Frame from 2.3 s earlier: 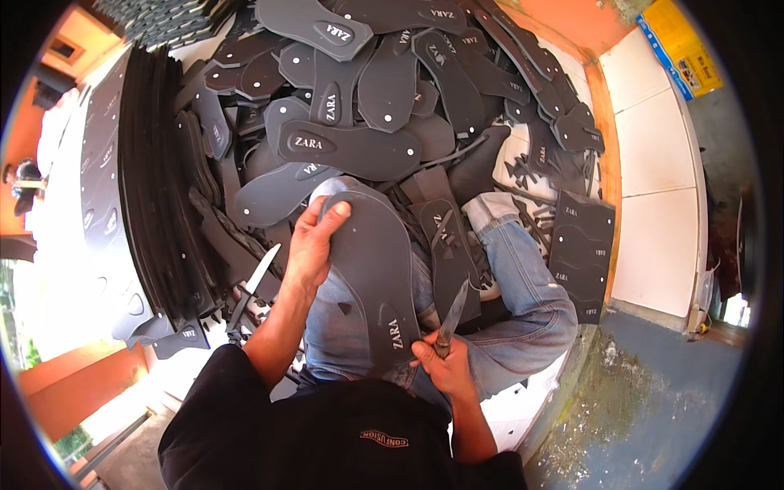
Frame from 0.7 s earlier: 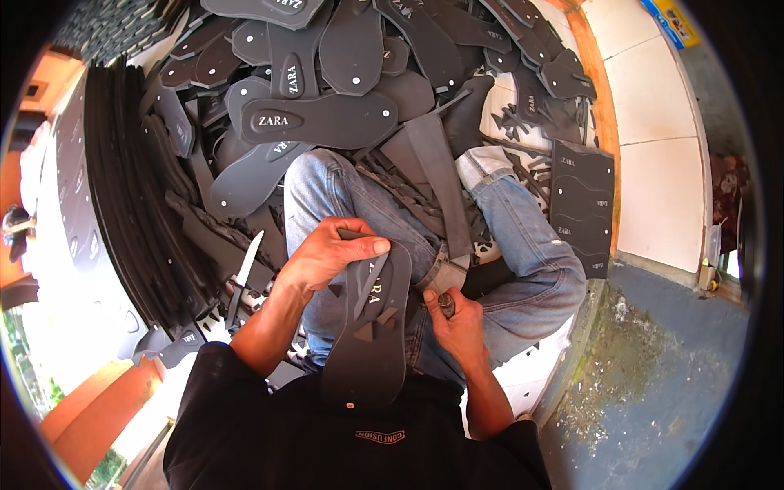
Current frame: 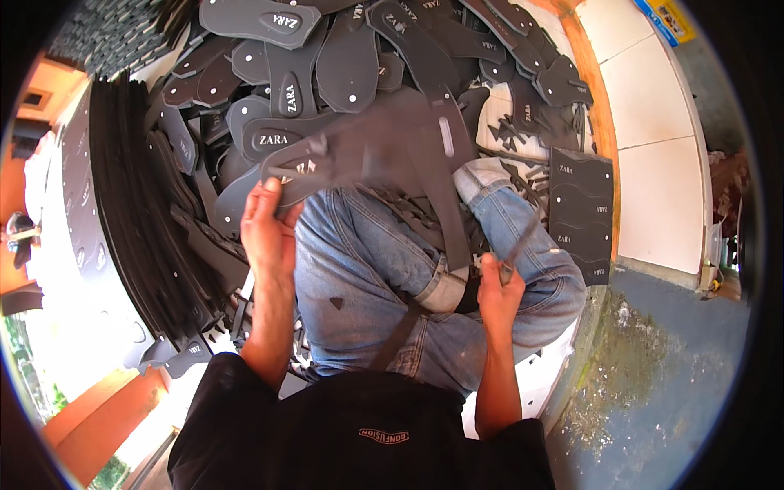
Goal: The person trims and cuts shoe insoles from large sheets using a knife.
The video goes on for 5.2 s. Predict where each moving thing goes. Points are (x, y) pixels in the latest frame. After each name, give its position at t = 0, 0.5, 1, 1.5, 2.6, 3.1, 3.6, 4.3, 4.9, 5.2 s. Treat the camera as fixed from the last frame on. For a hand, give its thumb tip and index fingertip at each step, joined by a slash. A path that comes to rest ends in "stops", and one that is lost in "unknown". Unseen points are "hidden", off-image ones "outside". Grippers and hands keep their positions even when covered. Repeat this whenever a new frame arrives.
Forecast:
dark-bladed cutting knife: (514, 255) (517, 254) (489, 304) (467, 265) (441, 265) (498, 242) (486, 304) (473, 241) (559, 183) (556, 176)
black ZARA insole: (361, 149) (408, 221) (419, 226) (395, 247) (373, 343) (398, 202) (417, 223) (386, 209) hidden hidden
left hand: (291, 185)/(298, 181) (453, 265)/(456, 255) (455, 265)/(456, 253) (414, 297)/(416, 283) (381, 247)/(376, 256) (435, 251)/(433, 240) (460, 266)/(457, 257) (402, 267)/(396, 252) (423, 250)/(424, 234) (423, 246)/(423, 234)
right hand: (482, 258)/(478, 268) (476, 263)/(471, 278) (481, 308)/(487, 325) (438, 300)/(440, 301) (431, 263)/(444, 266) (465, 260)/(459, 277) (478, 309)/(485, 327) (464, 246)/(470, 253) (551, 198)/(567, 202) (548, 194)/(565, 191)

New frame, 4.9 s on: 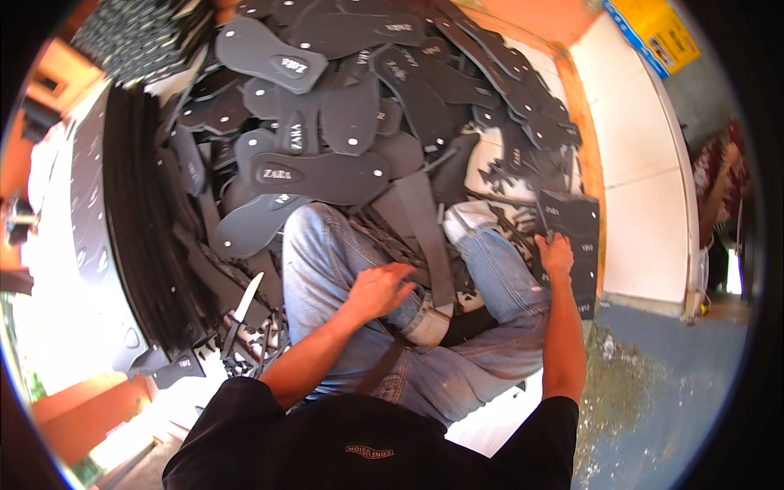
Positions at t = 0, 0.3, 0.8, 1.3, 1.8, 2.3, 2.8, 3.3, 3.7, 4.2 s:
dark-bladed cutting knife: (545, 223) (543, 217) (531, 208) (554, 210) (474, 294) (512, 315) (570, 255) (624, 244) (477, 350) (441, 383)
black sheet with insole outlines: (572, 249) (572, 250) (576, 244) (592, 228) (494, 221) (485, 229) (473, 301) (456, 271) (462, 274) (464, 284)
left hand: (409, 287)/(410, 271) (409, 283)/(410, 272) (410, 282)/(411, 270) (412, 271)/(412, 266) (383, 231)/(407, 237) (427, 268)/(425, 260) (301, 218)/(338, 223) (360, 280)/(367, 271) (398, 300)/(403, 302) (393, 307)/(399, 305)
right hand: (536, 238)/(553, 241) (534, 234)/(551, 230) (543, 232)/(551, 219) (566, 236)/(573, 226) (456, 300)/(466, 297) (482, 324)/(474, 326) (533, 290)/(530, 277) (605, 250)/(595, 257) (453, 370)/(454, 366) (433, 400)/(430, 395)

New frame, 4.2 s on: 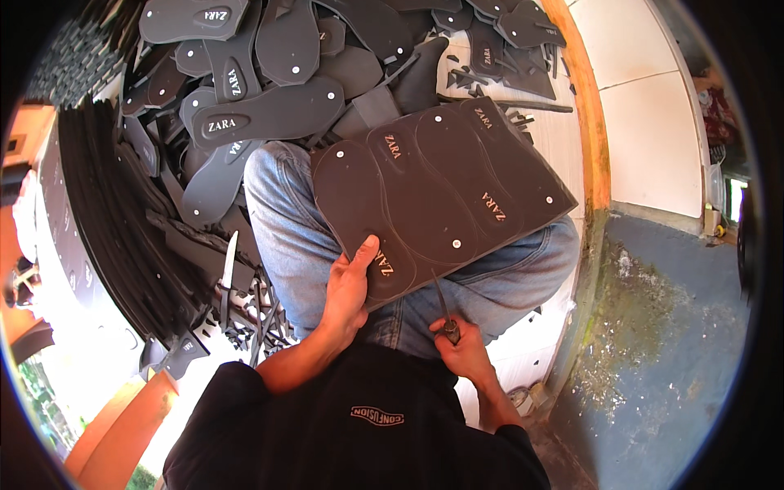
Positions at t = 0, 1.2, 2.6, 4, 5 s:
dark-bladed cutting knife: (446, 316) (429, 295) hidden (397, 204) (502, 182)
black sheet with insole outlines: (439, 194) (417, 194) (422, 188) (461, 159) (461, 159)
black ZARA insole: hidden hidden hidden (335, 299) (319, 179)
left hand: (372, 237)/(381, 234) (369, 240)/(375, 251) (390, 233)/(402, 250) (329, 214)/(335, 220) (251, 178)/(257, 173)
right hand: (440, 337)/(435, 330) (423, 297)/(426, 295) (394, 232)/(396, 225) (362, 244)/(370, 260) (465, 198)/(465, 220)

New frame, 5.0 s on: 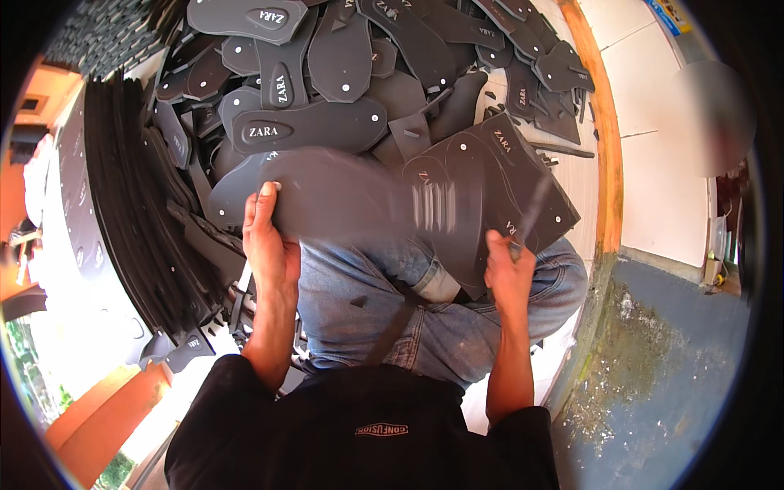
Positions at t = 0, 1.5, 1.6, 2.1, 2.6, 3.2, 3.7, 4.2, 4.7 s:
dark-bladed cutting knife: (527, 223) (433, 263) (436, 264) (462, 245) (444, 306) (453, 234) (491, 297) (458, 290) (481, 282)
black ZARA insole: (361, 202) (347, 248) (349, 246) (381, 239) (365, 325) (371, 315) (415, 221) (390, 235) (264, 69)
left hand: (294, 191)/(300, 186) (401, 288)/(401, 277) (398, 286)/(399, 275) (394, 286)/(396, 268) (374, 231)/(375, 240) (356, 222)/(354, 223) (455, 267)/(452, 252) (430, 296)/(430, 279) (311, 142)/(307, 118)
right hand: (491, 234)/(489, 254) (428, 276)/(435, 272) (427, 279)/(434, 274) (425, 281)/(432, 294) (424, 299)/(441, 312) (438, 251)/(448, 263) (480, 299)/(487, 320) (455, 296)/(462, 303) (464, 281)/(469, 291)

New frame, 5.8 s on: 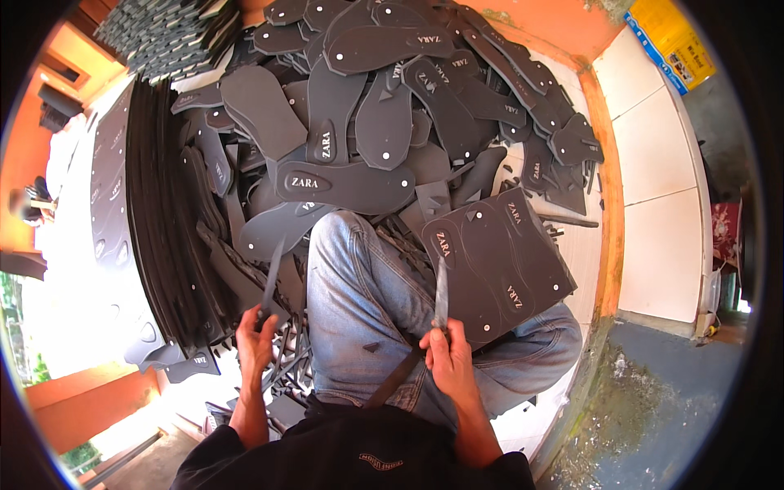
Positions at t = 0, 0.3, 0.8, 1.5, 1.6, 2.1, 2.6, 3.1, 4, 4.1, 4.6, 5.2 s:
dark-bladed cutting knife: (441, 304) (413, 293) (405, 298) (412, 298) (443, 301) (439, 287) (480, 286) (547, 360) (469, 394) (467, 395) (456, 387) (455, 384)
shiny knife with black handle: (268, 294) (400, 303) (395, 302) (400, 290) (351, 268) (342, 271) (258, 269) (252, 287) stops
black sheet with insole outlines: (497, 263) (497, 263) (497, 263) (497, 263) (497, 263) (497, 263) (497, 263) (499, 265) (474, 302) (475, 302) (464, 294) (457, 290)
left hand: (274, 317)/(268, 309) (377, 312)/(380, 322) (373, 310)/(376, 324) (378, 303)/(370, 288) (341, 286)/(332, 275) (327, 291)/(321, 288) (257, 287)/(255, 287) (451, 312)/(450, 312) (423, 328)/(425, 322) (423, 328)/(424, 321) (416, 323)/(418, 316) (412, 326)/(414, 317)
right hand: (436, 331)/(433, 329) (426, 313)/(425, 313) (417, 319)/(420, 321) (426, 313)/(414, 325) (448, 310)/(433, 322) (443, 309)/(431, 322) (481, 311)/(468, 317) (526, 358)/(535, 352) (459, 409)/(461, 403) (457, 411)/(458, 404) (452, 400)/(450, 397) (447, 386)/(445, 384)

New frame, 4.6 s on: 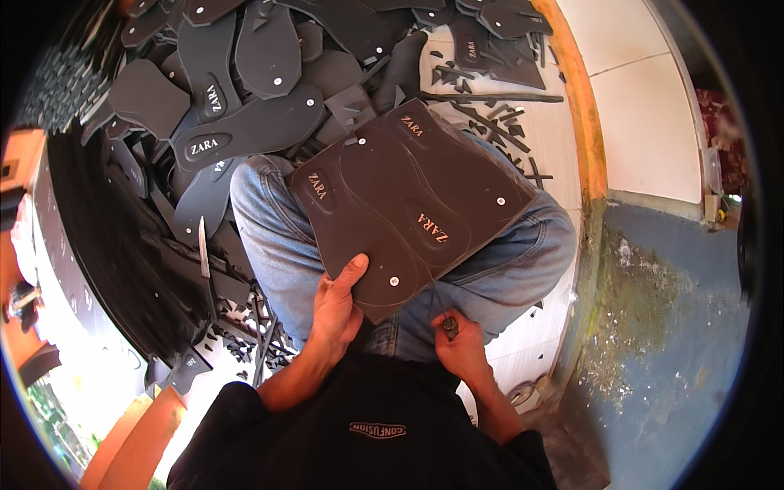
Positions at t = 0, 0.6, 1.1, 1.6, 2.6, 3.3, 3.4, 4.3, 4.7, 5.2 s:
dark-bladed cutting knife: (443, 312) (440, 309) (433, 293) hidden hidden hidden hidden (493, 219) (429, 290) (423, 275)
black sheet with insole outlines: (404, 206) (393, 200) (387, 196) (382, 199) (375, 199) (381, 197) (382, 201) (396, 171) stops
black ZARA insole: hidden hidden hidden hidden hidden hidden hidden (343, 193) (331, 316) (343, 314)
left hand: (362, 256)/(366, 245) (360, 260)/(362, 248) (359, 262)/(362, 251) (357, 261)/(360, 250) (362, 260)/(366, 246) (370, 249)/(377, 238) (370, 256)/(375, 244) (192, 234)/(243, 195) (304, 223)/(308, 232) (341, 236)/(345, 244)
right hand: (442, 328)/(439, 325) (432, 314)/(430, 312) (421, 295)/(424, 291) (404, 276)/(405, 251) (365, 232)/(370, 216) (349, 213)/(357, 202) (346, 207)/(354, 197) (441, 235)/(443, 247) (413, 289)/(435, 302) (411, 276)/(425, 283)

